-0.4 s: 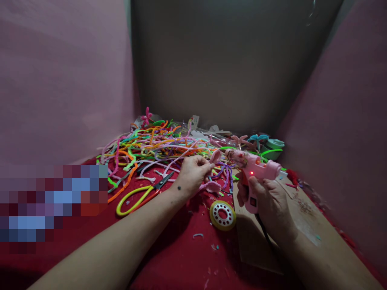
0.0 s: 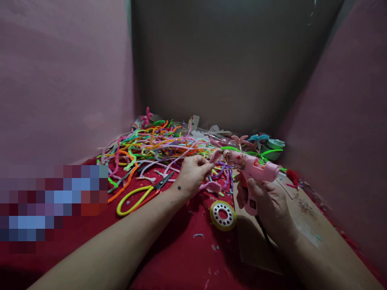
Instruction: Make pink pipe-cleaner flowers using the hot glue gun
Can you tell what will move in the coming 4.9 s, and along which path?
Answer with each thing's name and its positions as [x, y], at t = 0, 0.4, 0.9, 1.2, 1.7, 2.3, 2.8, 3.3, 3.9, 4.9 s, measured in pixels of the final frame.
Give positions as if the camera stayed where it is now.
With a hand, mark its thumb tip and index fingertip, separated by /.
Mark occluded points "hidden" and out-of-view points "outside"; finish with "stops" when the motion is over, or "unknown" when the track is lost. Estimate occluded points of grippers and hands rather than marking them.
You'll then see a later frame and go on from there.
pink hot glue gun: [253, 172] [251, 173] [253, 172] [251, 173] [249, 175] [248, 176] [246, 176] [246, 176] [248, 175] [244, 177]
right hand: [247, 180]/[243, 193] [245, 180]/[243, 199] [246, 179]/[246, 198] [245, 181]/[244, 197] [243, 183]/[242, 198] [242, 184]/[245, 202] [238, 187]/[242, 201] [237, 187]/[242, 201] [241, 186]/[243, 200] [235, 187]/[233, 190]

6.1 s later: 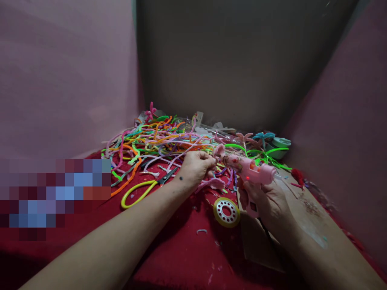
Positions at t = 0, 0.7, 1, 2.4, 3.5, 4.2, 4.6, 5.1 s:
pink hot glue gun: [251, 173] [253, 173] [251, 173] [253, 174] [311, 186] [317, 213] [333, 220] [333, 220]
pink pipe-cleaner petal: [219, 150] [219, 150] [219, 150] [219, 151] [208, 140] [213, 143] [219, 146] [220, 153]
left hand: [216, 161]/[215, 165] [216, 161]/[215, 165] [216, 160]/[215, 164] [217, 161]/[215, 165] [211, 151]/[206, 154] [217, 155]/[210, 158] [222, 158]/[215, 164] [224, 163]/[216, 167]
right hand: [245, 182]/[246, 200] [247, 182]/[246, 197] [245, 183]/[245, 197] [245, 182]/[247, 198] [299, 196]/[294, 188] [312, 218]/[315, 204] [247, 191]/[241, 189] [238, 166]/[231, 168]

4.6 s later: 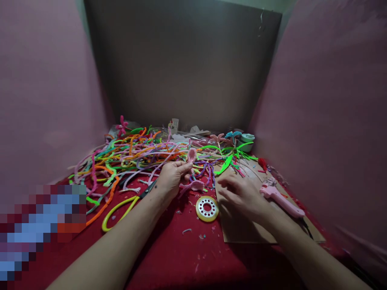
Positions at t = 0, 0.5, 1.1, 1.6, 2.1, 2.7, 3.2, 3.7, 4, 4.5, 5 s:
pink pipe-cleaner petal: [192, 154] [194, 159] [198, 162] [201, 161] [199, 160] [198, 158] [207, 166] [208, 169] [207, 171] stops
pink pipe-cleaner petal: [197, 185] [197, 185] [208, 168] [213, 168] [212, 166] [221, 162] [214, 166] [215, 167] [213, 170] [212, 168] [210, 170]
left hand: [195, 164]/[191, 170] [198, 168]/[193, 172] [203, 172]/[202, 175] [207, 171]/[206, 176] [206, 169]/[204, 173] [201, 166]/[199, 170] [206, 173]/[204, 176] [203, 178]/[206, 179] [202, 178]/[203, 181] [200, 179]/[198, 183] [198, 181]/[204, 180]
right hand: [220, 188]/[216, 187] [211, 168]/[206, 170] [206, 176]/[205, 170] [209, 173]/[210, 171] [209, 175]/[210, 166] [217, 168]/[218, 164] [210, 175]/[211, 165] [209, 176]/[208, 171] [206, 182]/[206, 175] [208, 178]/[204, 167] [207, 178]/[202, 162]

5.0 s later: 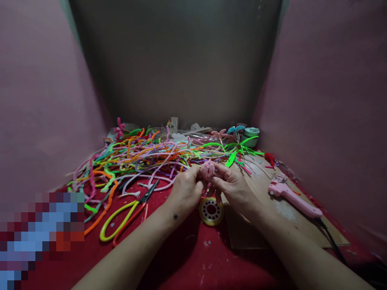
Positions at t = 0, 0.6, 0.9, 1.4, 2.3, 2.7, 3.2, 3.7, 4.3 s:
left hand: [200, 182]/[206, 180] [203, 179]/[206, 182] [201, 177]/[205, 178] [203, 176]/[208, 179] [207, 173]/[205, 177] [211, 174]/[211, 174] [215, 179]/[217, 175] [212, 178]/[214, 178] [214, 176]/[216, 173]
right hand: [209, 179]/[202, 162] [209, 175]/[209, 176] [211, 174]/[201, 173] [207, 176]/[201, 178] [208, 175]/[204, 181] [208, 175]/[210, 189] [210, 185]/[210, 188] [211, 186]/[204, 185] [213, 179]/[209, 173]

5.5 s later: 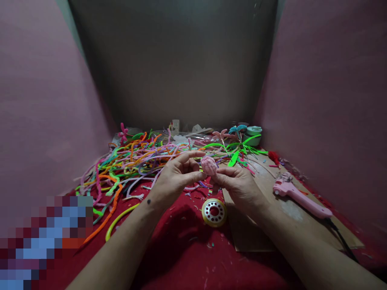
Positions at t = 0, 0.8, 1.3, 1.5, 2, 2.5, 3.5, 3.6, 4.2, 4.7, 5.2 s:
pink pipe-cleaner petal: [207, 166] [206, 175] [205, 179] stops
pink pipe-cleaner petal: [212, 166] [209, 175] [208, 179] [208, 181] [208, 182] [207, 179] [208, 183] [208, 182] stops
left hand: [207, 174]/[206, 156] [207, 175]/[208, 173] [208, 176]/[205, 177] [205, 176]/[207, 179] [205, 175]/[208, 179] [204, 172]/[206, 176] [206, 179]/[209, 180] [204, 176]/[207, 178] [203, 173]/[205, 178] [202, 173]/[204, 177] [202, 174]/[206, 174]
right hand: [213, 175]/[210, 181] [209, 184]/[206, 188] [208, 185]/[208, 189] [208, 188]/[207, 192] [208, 189]/[209, 196] [207, 183]/[211, 194] [208, 189]/[212, 202] [208, 191]/[212, 203] [208, 192]/[210, 199] [207, 191]/[209, 196] [208, 192]/[212, 201]

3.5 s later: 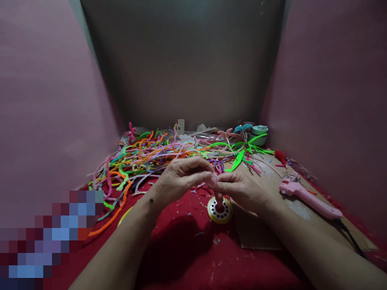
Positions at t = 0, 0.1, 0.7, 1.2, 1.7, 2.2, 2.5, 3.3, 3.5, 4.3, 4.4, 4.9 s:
pink pipe-cleaner petal: [212, 180] [212, 179] [210, 178] [208, 178] [210, 178] [210, 175] [211, 174] [210, 175] [211, 169] [212, 174] [213, 176] [225, 159]
pink pipe-cleaner petal: [215, 180] [215, 178] [213, 178] [211, 177] [212, 177] [213, 174] [214, 174] [213, 177] [214, 170] [215, 175] [215, 177] [227, 160]
left hand: [212, 175]/[215, 176] [211, 172]/[213, 175] [209, 170]/[211, 174] [208, 170]/[211, 174] [209, 170]/[212, 171] [209, 170]/[213, 167] [215, 180]/[219, 175] [188, 148]/[184, 158] [193, 148]/[186, 166] [211, 168]/[212, 174] [212, 171]/[214, 176] [192, 153]/[187, 159]
right hand: [214, 185]/[218, 198] [214, 187]/[219, 199] [214, 188]/[216, 196] [213, 187]/[215, 193] [214, 188]/[218, 197] [212, 184]/[217, 196] [214, 181]/[215, 193] [218, 178]/[214, 185] [222, 173]/[217, 180] [215, 180]/[214, 187] [215, 183]/[216, 190] [223, 166]/[222, 176]

